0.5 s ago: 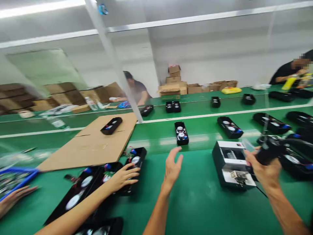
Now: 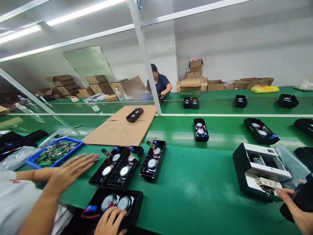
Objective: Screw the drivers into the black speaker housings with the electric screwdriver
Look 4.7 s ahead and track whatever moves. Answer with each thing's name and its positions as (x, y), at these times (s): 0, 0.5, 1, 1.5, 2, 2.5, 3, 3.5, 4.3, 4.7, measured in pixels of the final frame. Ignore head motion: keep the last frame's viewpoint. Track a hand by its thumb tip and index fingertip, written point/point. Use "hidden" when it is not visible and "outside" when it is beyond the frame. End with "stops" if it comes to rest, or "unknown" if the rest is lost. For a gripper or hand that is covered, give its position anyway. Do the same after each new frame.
black electric screwdriver: (300, 174) (289, 183) stops
black speaker housing: (174, 181) (181, 210) (221, 184) (214, 179) (213, 182) (213, 181) (215, 181) (213, 180) (219, 180) (217, 178)

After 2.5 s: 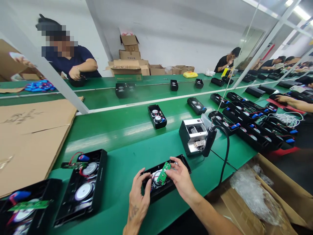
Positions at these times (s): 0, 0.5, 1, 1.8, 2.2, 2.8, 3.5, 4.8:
black electric screwdriver: (210, 142) (210, 142) (210, 142) (210, 142) (210, 142) (210, 142) hidden (193, 167)
black speaker housing: (164, 177) (165, 176) (165, 174) (169, 168) (167, 168) (168, 169) (169, 175) (170, 169)
left hand: (148, 181)/(149, 176) (159, 185)/(161, 179) (157, 190)/(162, 187) (161, 187)/(161, 182) (162, 182)/(157, 179) (162, 181)/(155, 179) (158, 190)/(160, 189) (168, 185)/(169, 182)
right hand: (165, 172)/(170, 160) (171, 179)/(165, 182) (172, 187)/(169, 191) (167, 182)/(161, 178) (164, 180)/(157, 174) (162, 180)/(157, 174) unknown

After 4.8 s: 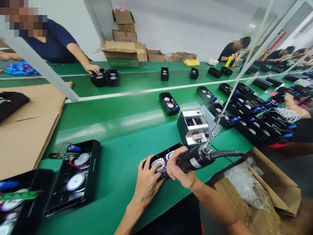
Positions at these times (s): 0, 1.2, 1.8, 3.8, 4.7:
black electric screwdriver: (190, 161) (182, 165) (180, 164) (214, 152) (213, 136)
black speaker housing: (165, 162) (164, 162) (163, 163) (161, 167) (158, 170)
left hand: (164, 176)/(164, 173) (161, 174)/(163, 173) (161, 173)/(164, 170) (154, 179)/(155, 178) (169, 174)/(167, 172)
right hand: (170, 167)/(175, 159) (158, 172)/(164, 163) (156, 171)/(163, 163) (192, 155)/(196, 145) (199, 137)/(201, 132)

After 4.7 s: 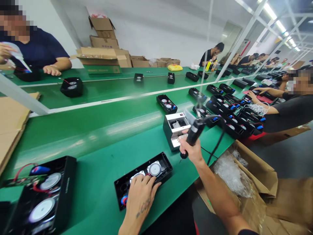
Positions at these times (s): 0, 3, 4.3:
black speaker housing: (144, 179) (153, 105) (153, 105)
black speaker housing: (44, 197) (24, 220) (143, 184)
left hand: (157, 181)/(155, 179) outside/(74, 206) (115, 192)/(122, 184)

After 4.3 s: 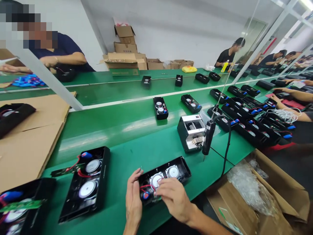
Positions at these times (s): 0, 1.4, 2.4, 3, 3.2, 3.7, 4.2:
black electric screwdriver: (208, 137) (208, 137) (208, 137) (214, 144) (231, 137) (213, 136) (186, 169)
black speaker housing: (163, 180) (165, 172) (165, 173) (165, 177) (167, 172) (168, 170) (169, 170)
left hand: (136, 183)/(141, 176) (159, 186)/(151, 183) (159, 191)/(154, 188) (160, 192)/(158, 194) (161, 185)/(161, 188) (164, 182)/(163, 184) (165, 185)/(168, 177)
right hand: (160, 191)/(155, 192) (163, 182)/(158, 179) (163, 180)/(157, 174) (205, 143)/(208, 140) (213, 134)/(216, 130) (198, 140)/(203, 131) (161, 182)/(168, 164)

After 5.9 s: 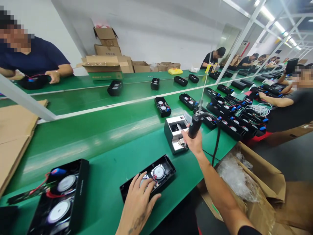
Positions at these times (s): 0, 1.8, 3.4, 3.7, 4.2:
black electric screwdriver: hidden (199, 163) (189, 140) stops
black speaker housing: (149, 180) (152, 180) (131, 115) stops
black speaker housing: (60, 199) (60, 199) (85, 193) (130, 189) (148, 184)
left hand: (156, 190)/(154, 185) (150, 182)/(149, 174) (95, 216)/(97, 203) (140, 202)/(145, 193) (134, 196)/(133, 189)

